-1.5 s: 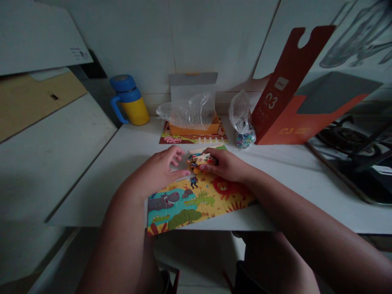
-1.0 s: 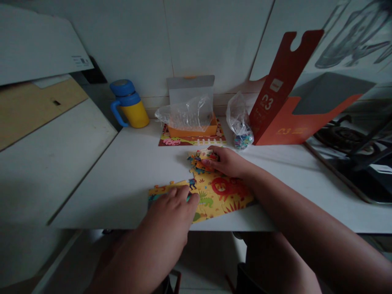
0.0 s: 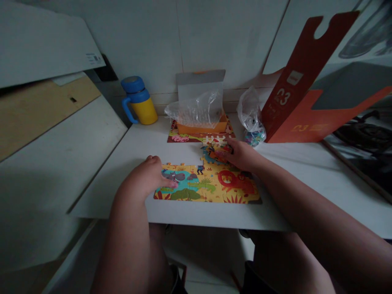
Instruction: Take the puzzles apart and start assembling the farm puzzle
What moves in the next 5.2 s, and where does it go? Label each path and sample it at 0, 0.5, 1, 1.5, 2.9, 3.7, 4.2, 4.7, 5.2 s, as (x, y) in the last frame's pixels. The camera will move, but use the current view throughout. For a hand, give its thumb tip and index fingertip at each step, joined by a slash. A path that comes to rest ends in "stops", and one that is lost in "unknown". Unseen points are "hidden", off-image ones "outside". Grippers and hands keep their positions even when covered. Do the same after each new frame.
teal corner puzzle pieces: hidden hidden hidden (163, 191) (163, 189) (165, 189) (162, 186) (174, 178) (201, 168)
left hand: (174, 183)/(163, 169) (183, 169)/(177, 162) (184, 163)/(181, 158) (190, 154)/(189, 143) (159, 198)/(159, 178) (163, 197)/(162, 183) (168, 190)/(169, 185) (184, 180)/(181, 178) (203, 172)/(205, 165)
right hand: (216, 152)/(223, 150) (217, 154)/(222, 151) (215, 155)/(222, 153) (214, 155)/(222, 154) (210, 160)/(211, 153) (211, 160)/(212, 152) (211, 160)/(213, 154) (211, 160)/(213, 154) (210, 161)/(212, 159)

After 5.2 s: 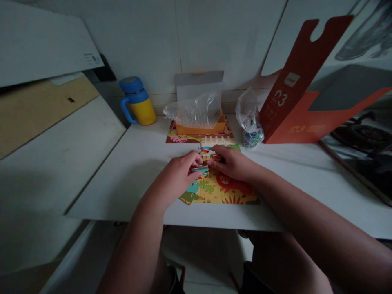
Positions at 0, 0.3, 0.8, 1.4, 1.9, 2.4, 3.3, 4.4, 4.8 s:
stack of puzzle pieces: (209, 157) (207, 161) (208, 162) (207, 173) (205, 173) (207, 172) (206, 170) (210, 161) (210, 160)
green and teal puzzle piece: (189, 194) (189, 194) (188, 190) (189, 180) hidden hidden hidden hidden hidden
left hand: (201, 173)/(202, 166) (202, 170)/(199, 162) (188, 204)/(189, 182) (184, 178)/(179, 180) (190, 169)/(194, 171) (182, 182)/(179, 166) (182, 176)/(176, 166) (200, 194)/(194, 173) (199, 188)/(191, 170)
right hand: (208, 162)/(210, 160) (206, 167)/(207, 162) (206, 168)/(208, 161) (211, 184)/(207, 176) (208, 183)/(206, 166) (208, 181)/(206, 170) (207, 177)/(204, 167) (208, 168)/(211, 162) (208, 167)/(212, 162)

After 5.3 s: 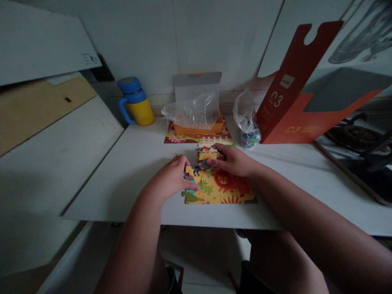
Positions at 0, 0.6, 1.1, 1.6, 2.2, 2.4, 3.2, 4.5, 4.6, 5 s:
stack of puzzle pieces: (209, 157) (205, 167) (206, 167) (207, 165) (206, 162) (208, 161) (210, 152) stops
monkey puzzle piece: (193, 175) (189, 165) hidden hidden hidden hidden hidden hidden hidden hidden
crocodile puzzle piece: hidden (193, 193) (193, 193) (193, 191) (201, 172) hidden hidden hidden hidden hidden
yellow puzzle piece with green patch: hidden hidden hidden hidden (209, 192) (209, 192) (211, 194) (206, 171) (207, 172) (203, 169)
left hand: (197, 187)/(189, 169) (189, 168)/(188, 162) (193, 184)/(191, 171) (192, 203)/(190, 186) (201, 177)/(197, 171) (201, 175)/(196, 162) (204, 204)/(203, 195) (191, 169)/(207, 164) (192, 169)/(207, 163) (201, 171)/(206, 159)
right hand: (208, 163)/(209, 157) (209, 173)/(205, 162) (207, 174)/(207, 165) (207, 172)/(207, 164) (208, 165)/(205, 162) (206, 172)/(205, 159) (208, 159)/(211, 152) stops

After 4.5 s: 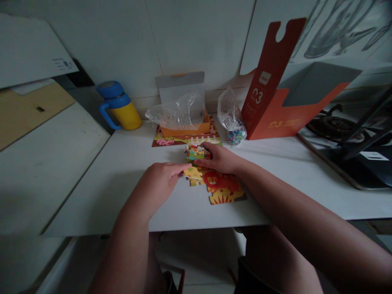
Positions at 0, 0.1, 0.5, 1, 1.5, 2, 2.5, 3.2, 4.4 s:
stack of puzzle pieces: (197, 154) (196, 154) (197, 155) (195, 157) (213, 149) (220, 153) (203, 154) (197, 159) (198, 158)
jungle animal puzzle: (219, 182) (219, 182) (219, 182) (219, 182) (219, 182) (210, 176) (202, 185) stops
left hand: (177, 172)/(193, 165) (179, 172)/(194, 165) (187, 174)/(192, 160) (188, 169)/(186, 166) (186, 168)/(183, 169) (182, 180)/(185, 178) (171, 177)/(171, 185) (183, 175)/(176, 176) (181, 166)/(183, 161)
right hand: (195, 163)/(198, 152) (195, 162)/(198, 152) (195, 164)/(196, 153) (196, 160)/(194, 160) (209, 155)/(209, 145) (214, 157)/(217, 157) (200, 160)/(198, 154) (196, 165)/(194, 156) (196, 162)/(192, 156)

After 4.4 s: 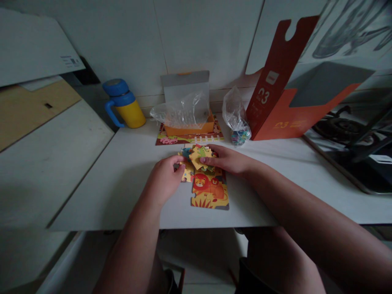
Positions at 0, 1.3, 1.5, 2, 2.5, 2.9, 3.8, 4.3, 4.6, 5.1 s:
stack of puzzle pieces: (202, 157) (203, 154) (204, 151) (204, 159) (201, 159) (203, 157) (212, 150) (211, 151) (204, 161) (205, 161)
yellow puzzle piece: (187, 173) (195, 174) (195, 170) (185, 164) hidden hidden hidden hidden hidden hidden
left hand: (184, 165)/(187, 160) (195, 166)/(194, 165) (194, 166)/(190, 164) (186, 163)/(184, 156) (194, 169)/(192, 153) (201, 176)/(194, 150) (195, 173)/(199, 175) (185, 163)/(186, 155) (185, 161)/(182, 152) (187, 156)/(183, 149)
right hand: (200, 160)/(196, 155) (201, 157)/(198, 149) (202, 153)/(201, 145) (204, 164)/(198, 155) (200, 170)/(201, 153) (200, 168)/(202, 152) (205, 154)/(209, 145) (204, 157)/(206, 145) (200, 174)/(200, 157) (199, 173)/(200, 157)

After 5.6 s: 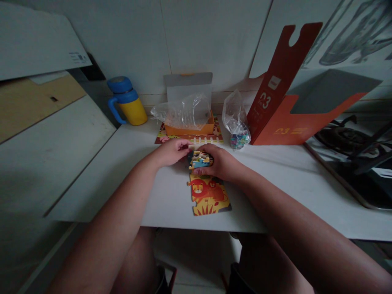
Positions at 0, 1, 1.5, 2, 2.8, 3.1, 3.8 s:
stack of puzzle pieces: (201, 160) (205, 181) (203, 169) (204, 161) (220, 165) (213, 173) (218, 144)
blue and green puzzle piece: hidden (193, 155) (195, 149) (200, 150) hidden hidden hidden
green corner puzzle piece: hidden (207, 155) hidden hidden (207, 153) (208, 153) (198, 144)
left hand: (192, 151)/(194, 149) (194, 164)/(189, 151) (196, 156)/(191, 148) (199, 151)/(196, 146) (205, 159)/(203, 148) (207, 159)/(204, 150) (196, 144)/(192, 139)
right hand: (194, 173)/(196, 155) (211, 201)/(198, 180) (202, 188)/(197, 165) (200, 177)/(203, 156) (216, 174)/(212, 162) (211, 186)/(202, 169) (209, 148)/(220, 141)

